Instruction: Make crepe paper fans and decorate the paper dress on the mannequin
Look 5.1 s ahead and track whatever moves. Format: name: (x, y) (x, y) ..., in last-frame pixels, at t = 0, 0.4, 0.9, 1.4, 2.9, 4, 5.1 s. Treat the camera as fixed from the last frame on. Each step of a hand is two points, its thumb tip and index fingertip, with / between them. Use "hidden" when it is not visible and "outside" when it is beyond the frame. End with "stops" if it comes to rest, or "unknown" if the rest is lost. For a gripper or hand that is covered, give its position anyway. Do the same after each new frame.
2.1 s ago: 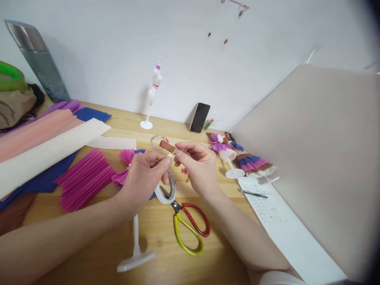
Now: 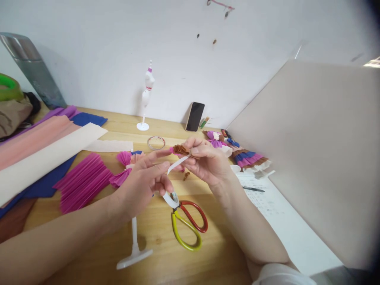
pink and brown crepe paper fan: (180, 150) (179, 178) (174, 180) (186, 170) (186, 173) (183, 165) (165, 168)
white tape roll: (171, 198) (163, 190) (163, 187) (153, 190) (166, 207) (159, 203) (159, 203)
left hand: (175, 162)/(174, 152) (163, 148)/(165, 142) (165, 154)/(171, 158) (162, 150)/(171, 154) (166, 172)/(170, 182) (169, 171)/(168, 181) (167, 169)/(169, 173)
right hand: (190, 153)/(189, 147) (187, 171)/(184, 168) (184, 174)/(180, 171) (195, 164)/(192, 162) (182, 166)/(181, 166) (178, 169)/(176, 174) (177, 165)/(177, 171)

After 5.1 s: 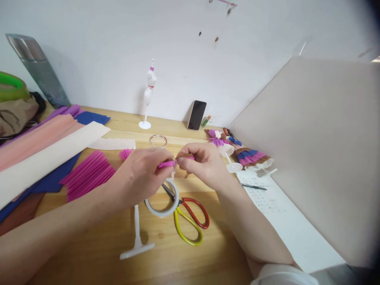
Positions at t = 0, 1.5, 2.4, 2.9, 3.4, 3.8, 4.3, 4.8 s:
pink and brown crepe paper fan: (167, 164) (177, 149) (184, 142) (189, 135) (161, 116) (166, 123) (179, 132) (173, 153)
white tape roll: (161, 198) (154, 196) (155, 206) (153, 214) (176, 168) (178, 156) (185, 150) (177, 152)
left hand: (169, 165)/(171, 170) (167, 158)/(166, 166) (177, 153)/(172, 164) (184, 149)/(174, 162) (153, 134)/(152, 143) (160, 142)/(154, 153) (172, 147)/(160, 164) (167, 154)/(159, 162)
right hand: (179, 162)/(179, 167) (175, 158)/(178, 168) (193, 163)/(193, 169) (169, 201)/(167, 201) (195, 172)/(191, 172) (191, 165)/(190, 164) (195, 158)/(198, 157) unknown

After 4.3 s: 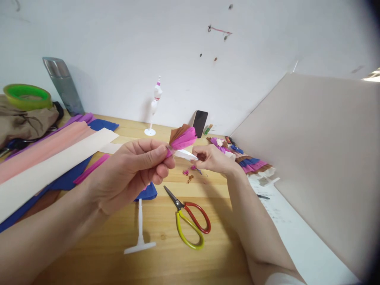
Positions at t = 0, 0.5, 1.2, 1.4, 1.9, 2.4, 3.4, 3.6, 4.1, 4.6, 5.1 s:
pink and brown crepe paper fan: (182, 138) (177, 156) (167, 148) (157, 130) (128, 114) (127, 118) (170, 147) (173, 149) (170, 143) (167, 144) (172, 149)
white tape roll: (188, 156) (180, 158) (171, 160) (172, 152) (178, 147) (177, 146) (200, 155) (198, 159) (180, 157) (167, 154) (172, 159)
left hand: (177, 149)/(168, 161) (172, 157)/(165, 163) (162, 151)/(157, 156) (151, 138)/(149, 142) (125, 126)/(124, 121) (127, 131)/(125, 123) (168, 156)/(172, 156) (171, 157)/(173, 158) (166, 147)/(165, 153) (163, 146)/(161, 153) (168, 153)/(166, 159)

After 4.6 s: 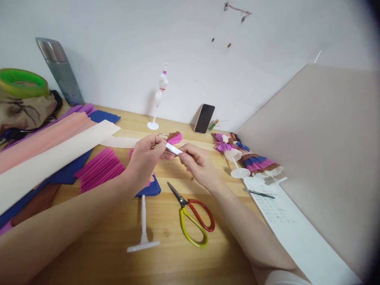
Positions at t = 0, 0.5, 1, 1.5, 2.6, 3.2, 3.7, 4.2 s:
pink and brown crepe paper fan: (174, 139) (180, 145) (181, 144) (130, 94) (180, 135) (196, 167) (192, 155) (176, 121)
white tape roll: (173, 150) (179, 155) (176, 158) (143, 119) (173, 150) (185, 175) (183, 165) (172, 145)
red and yellow handled scissors: (189, 211) (189, 211) (189, 211) (189, 211) (205, 222) (225, 201) (223, 186) (193, 218)
left hand: (169, 141)/(168, 148) (175, 149)/(173, 155) (176, 149)/(174, 155) (129, 102)/(126, 109) (168, 135)/(168, 138) (188, 161)/(183, 165) (178, 150)/(178, 156) (164, 126)/(163, 128)
right hand: (179, 153)/(177, 160) (177, 153)/(180, 154) (182, 152)/(177, 154) (194, 142)/(192, 150) (205, 226)/(196, 215) (220, 210)/(212, 194) (222, 188)/(217, 188) (194, 209)/(196, 217)

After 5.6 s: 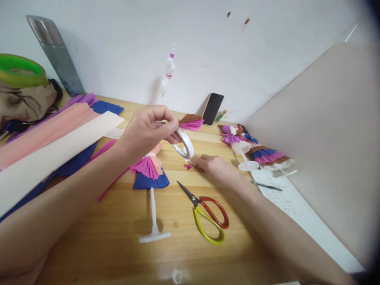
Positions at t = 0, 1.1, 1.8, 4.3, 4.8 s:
pink and brown crepe paper fan: (191, 123) (188, 121) (184, 122) hidden (167, 92)
white tape roll: (183, 143) (175, 144) (191, 149) hidden (168, 130)
cut strip of white tape: (190, 162) hidden (205, 153) hidden hidden
bunch of small crepe paper scraps: (189, 166) (189, 166) (195, 171) hidden hidden

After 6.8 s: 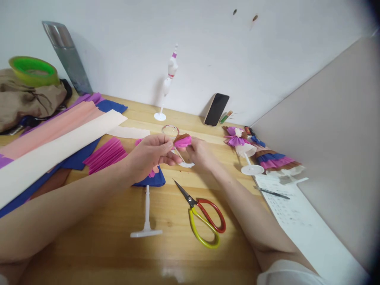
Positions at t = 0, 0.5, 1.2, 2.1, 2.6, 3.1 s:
pink and brown crepe paper fan: (182, 142) (175, 144) (171, 141) (175, 144) stops
white tape roll: (183, 158) (187, 155) (173, 157) stops
red and yellow handled scissors: (199, 211) (199, 211) (202, 216) (196, 172) (194, 167) (194, 166)
left hand: (175, 143)/(177, 148) (168, 146)/(171, 150) (166, 145)/(162, 149) stops
right hand: (186, 147)/(179, 147) (195, 149)/(193, 150) (211, 223)/(194, 203) (198, 176)/(186, 159) (195, 168)/(183, 152) (196, 168)/(184, 153)

